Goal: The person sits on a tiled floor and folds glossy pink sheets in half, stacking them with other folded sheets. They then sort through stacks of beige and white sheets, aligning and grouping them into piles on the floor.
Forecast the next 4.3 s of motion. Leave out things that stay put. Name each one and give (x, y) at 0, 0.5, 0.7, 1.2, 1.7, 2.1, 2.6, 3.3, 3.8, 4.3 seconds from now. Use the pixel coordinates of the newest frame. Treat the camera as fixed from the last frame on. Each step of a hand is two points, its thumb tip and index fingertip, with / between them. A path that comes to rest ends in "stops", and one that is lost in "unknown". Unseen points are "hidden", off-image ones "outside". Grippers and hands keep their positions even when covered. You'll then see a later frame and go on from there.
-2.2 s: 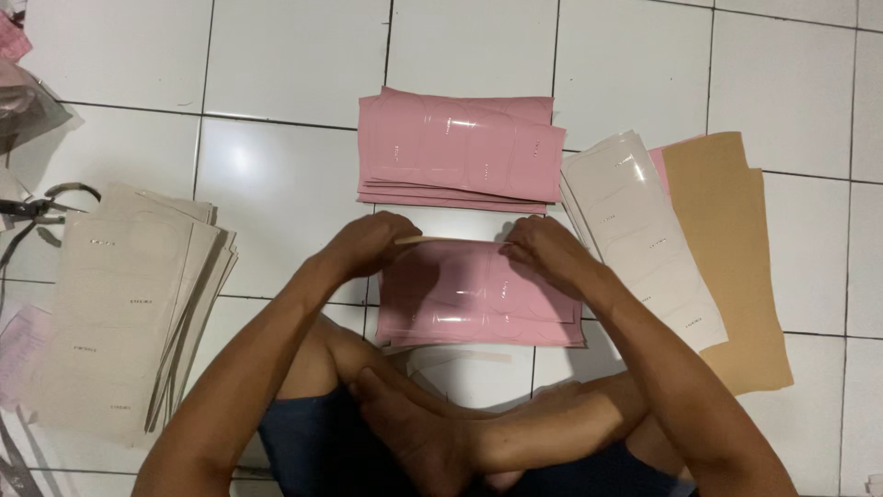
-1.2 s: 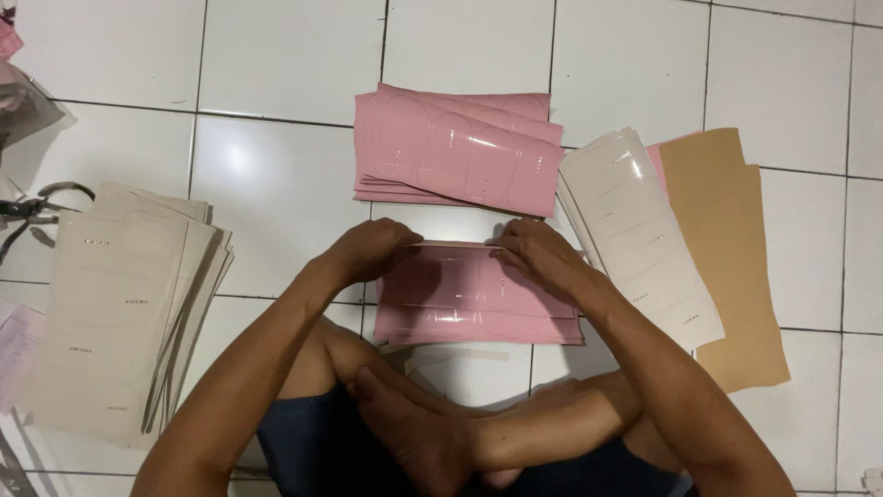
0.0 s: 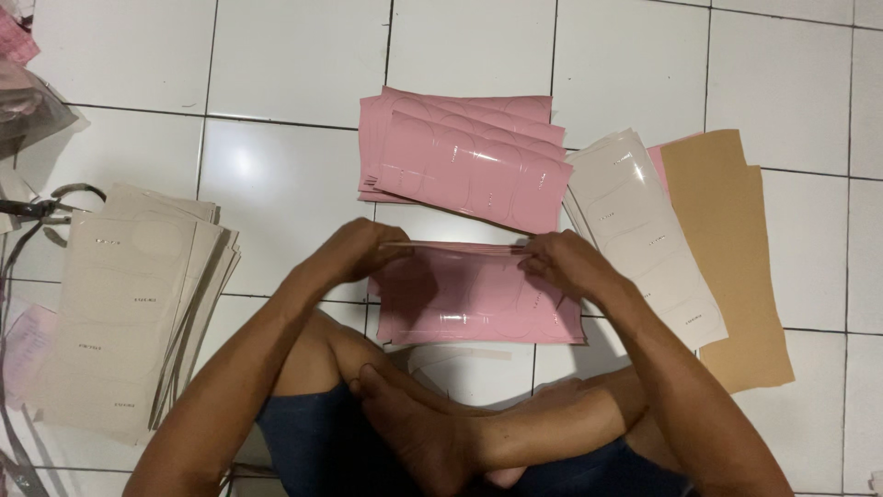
glossy pink sheet: (476, 287) (475, 163) (475, 163) (475, 163) (475, 163) hidden hidden hidden hidden hidden
glossy pink sheet: hidden (480, 293) (475, 295) (474, 299) (477, 220) (473, 167) (473, 167) hidden hidden hidden
glossy pink sheet: hidden hidden hidden hidden (478, 301) (477, 298) (474, 295) (474, 157) stops
left hand: (407, 251)/(404, 249) (433, 248)/(436, 212) (420, 264)/(422, 251) (410, 268)/(412, 256) (391, 174)/(387, 179) (427, 268)/(433, 242) (410, 255)/(406, 254) (422, 273)/(422, 254) (424, 276)/(425, 266) (396, 262)/(398, 257)
right hand: (526, 268)/(518, 255) (495, 256)/(497, 234) (495, 270)/(502, 260) (504, 276)/(502, 264) (556, 206)/(554, 210) (491, 278)/(495, 251) (518, 277)/(514, 265) (495, 286)/(502, 265) (512, 291)/(508, 278) (568, 274)/(558, 277)

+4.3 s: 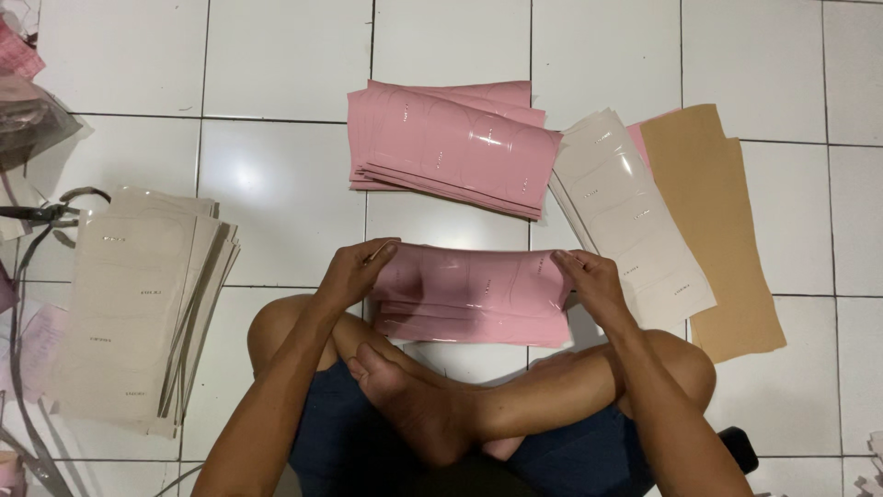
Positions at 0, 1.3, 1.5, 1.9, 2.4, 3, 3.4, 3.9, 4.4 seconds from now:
stack of glossy pink sheets: (451, 148) (451, 148) (451, 148) (451, 148) (451, 148) (443, 139) (443, 139) (411, 164) (418, 169)
glossy pink sheet: (461, 145) (461, 145) (461, 145) (461, 145) (461, 145) (448, 133) (447, 134) (413, 161) (417, 166)
glossy pink sheet: (470, 282) (473, 273) (470, 267) (470, 280) (473, 279) (453, 275) stops
left hand: (391, 251)/(393, 247) (400, 272)/(414, 266) (399, 259)/(401, 248) (404, 266)/(402, 255) (392, 235)/(380, 216) (379, 134)/(353, 146) (378, 143)/(368, 140) (351, 191)/(346, 172) (361, 191)/(362, 176)
right hand: (560, 255)/(550, 260) (539, 263)/(556, 248) (544, 262)/(545, 258) (545, 277)/(556, 283) (562, 253)/(581, 238) (511, 191)/(523, 174) (506, 186)/(532, 161) (485, 172)/(519, 148) (476, 167)/(478, 151)

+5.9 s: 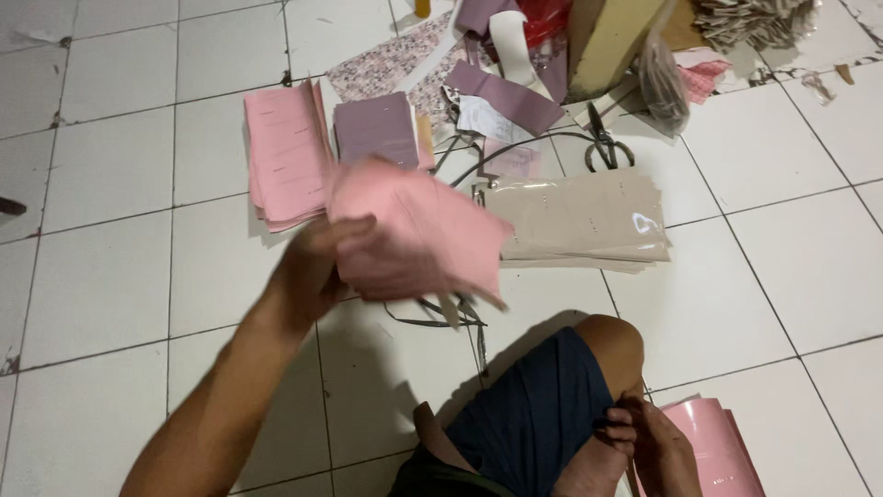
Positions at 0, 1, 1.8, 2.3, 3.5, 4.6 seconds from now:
stack of glossy pink sheets: (414, 235) (221, 73) (293, 188) hidden hidden hidden
stack of glossy pink sheets: (711, 451) (711, 451) (711, 451) outside outside outside
glossy pink sheet: (706, 451) (706, 451) (706, 451) outside outside (773, 459)
left hand: (368, 218)/(370, 235) (183, 46)/(195, 38) (296, 201)/(314, 202) (651, 389)/(646, 364) (661, 413)/(671, 412) (706, 355)/(672, 354)
right hand: (650, 406)/(624, 400) (667, 424)/(651, 422) (652, 474)/(641, 464) outside outside outside

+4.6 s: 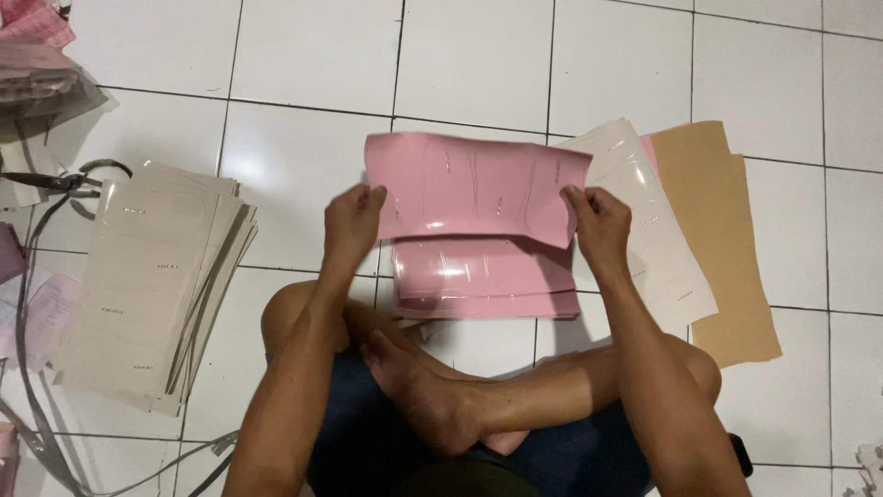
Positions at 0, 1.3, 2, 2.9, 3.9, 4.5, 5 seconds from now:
glossy pink sheet: (476, 189) (459, 155) (459, 155) (459, 155) hidden hidden hidden
glossy pink sheet: hidden (484, 277) (482, 270) (478, 251) (462, 157) (462, 157) hidden
glossy pink sheet: hidden hidden hidden (482, 309) (481, 274) (481, 239) (465, 142)
left hand: (380, 189)/(374, 212) (429, 205)/(422, 177) (412, 265)/(433, 249) (411, 210)/(410, 212) (396, 239)/(396, 248) (442, 244)/(449, 213) (407, 151)/(388, 107)
right hand: (568, 188)/(567, 203) (493, 208)/(499, 184) (519, 257)/(502, 236) (538, 223)/(537, 219) (555, 249)/(554, 250) (531, 210)/(522, 204) (517, 148)/(531, 117)

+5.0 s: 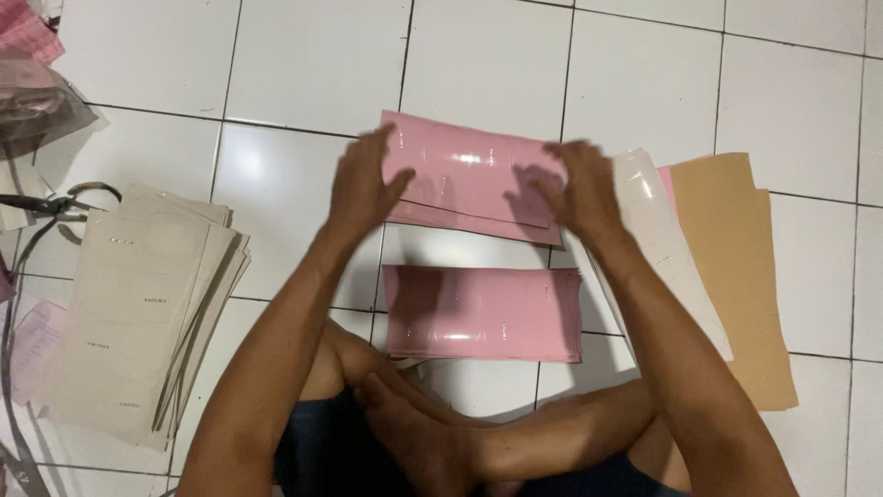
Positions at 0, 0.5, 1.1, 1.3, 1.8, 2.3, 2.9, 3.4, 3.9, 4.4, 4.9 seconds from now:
glossy pink sheet: (483, 313) (481, 307) (470, 160) (470, 160) (470, 160) (470, 160) hidden hidden hidden hidden hidden
glossy pink sheet: hidden hidden (485, 313) (482, 313) (476, 312) (476, 294) (472, 176) (469, 174) (469, 174) (469, 174) hidden
glossy pink sheet: hidden hidden hidden hidden hidden hidden (480, 304) (478, 314) (475, 306) (480, 232) (472, 171)
left hand: (410, 175)/(391, 130) (414, 281)/(425, 273) (436, 274)/(437, 243) (427, 285)/(427, 276) (419, 285)/(427, 275) (410, 248)/(397, 260) (419, 175)/(398, 138) (419, 283)/(437, 270) (417, 284)/(435, 269) (395, 198)/(397, 203) (421, 273)/(421, 262)
right hand: (527, 178)/(543, 146) (522, 291)/(514, 279) (499, 281)/(500, 249) (501, 288)/(506, 278) (509, 291)/(507, 277) (542, 267)/(549, 278) (529, 199)/(540, 177) (507, 295)/(499, 277) (497, 294)/(496, 280) (572, 215)/(571, 217) (496, 283)/(510, 273)

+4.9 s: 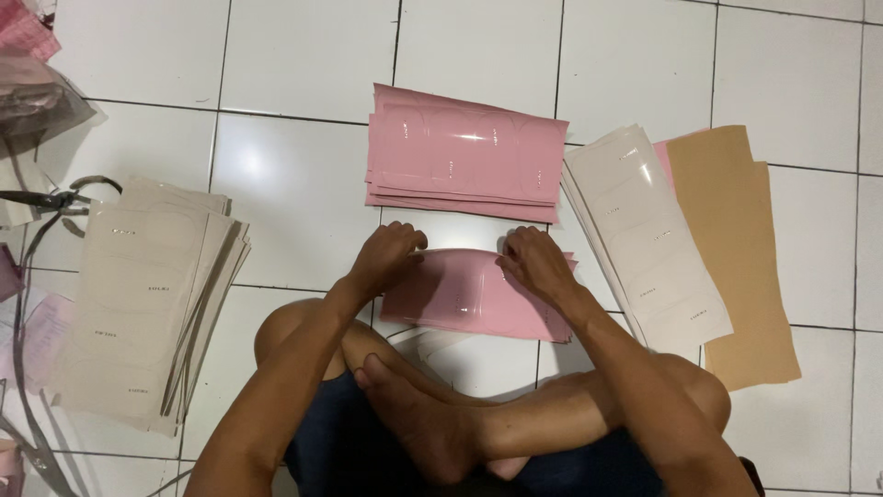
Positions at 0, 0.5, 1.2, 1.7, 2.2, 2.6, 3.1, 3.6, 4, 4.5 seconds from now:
glossy pink sheet: (475, 291) (474, 289) (467, 146) (467, 146) (467, 146) (467, 146) hidden hidden hidden hidden
glossy pink sheet: hidden hidden (475, 291) (475, 294) (470, 292) (471, 263) (466, 147) stops
glossy pink sheet: hidden hidden hidden hidden hidden (479, 304) (479, 304) (476, 296) (472, 305) (479, 232)
left hand: (420, 259)/(420, 248) (407, 266)/(414, 260) (418, 254)/(421, 240) (410, 271)/(442, 249) (426, 272)/(433, 264) (391, 219)/(391, 223) (423, 258)/(430, 231) (411, 263)/(434, 242) (407, 263)/(414, 253) (395, 184)/(391, 188)
right hand: (495, 266)/(509, 256) (511, 270)/(515, 264) (495, 268)/(506, 258) (498, 273)/(486, 253) (490, 275)/(486, 259) (568, 239)/(563, 241) (513, 256)/(523, 241) (508, 277)/(510, 267) (506, 296)/(503, 284) (530, 204)/(541, 214)

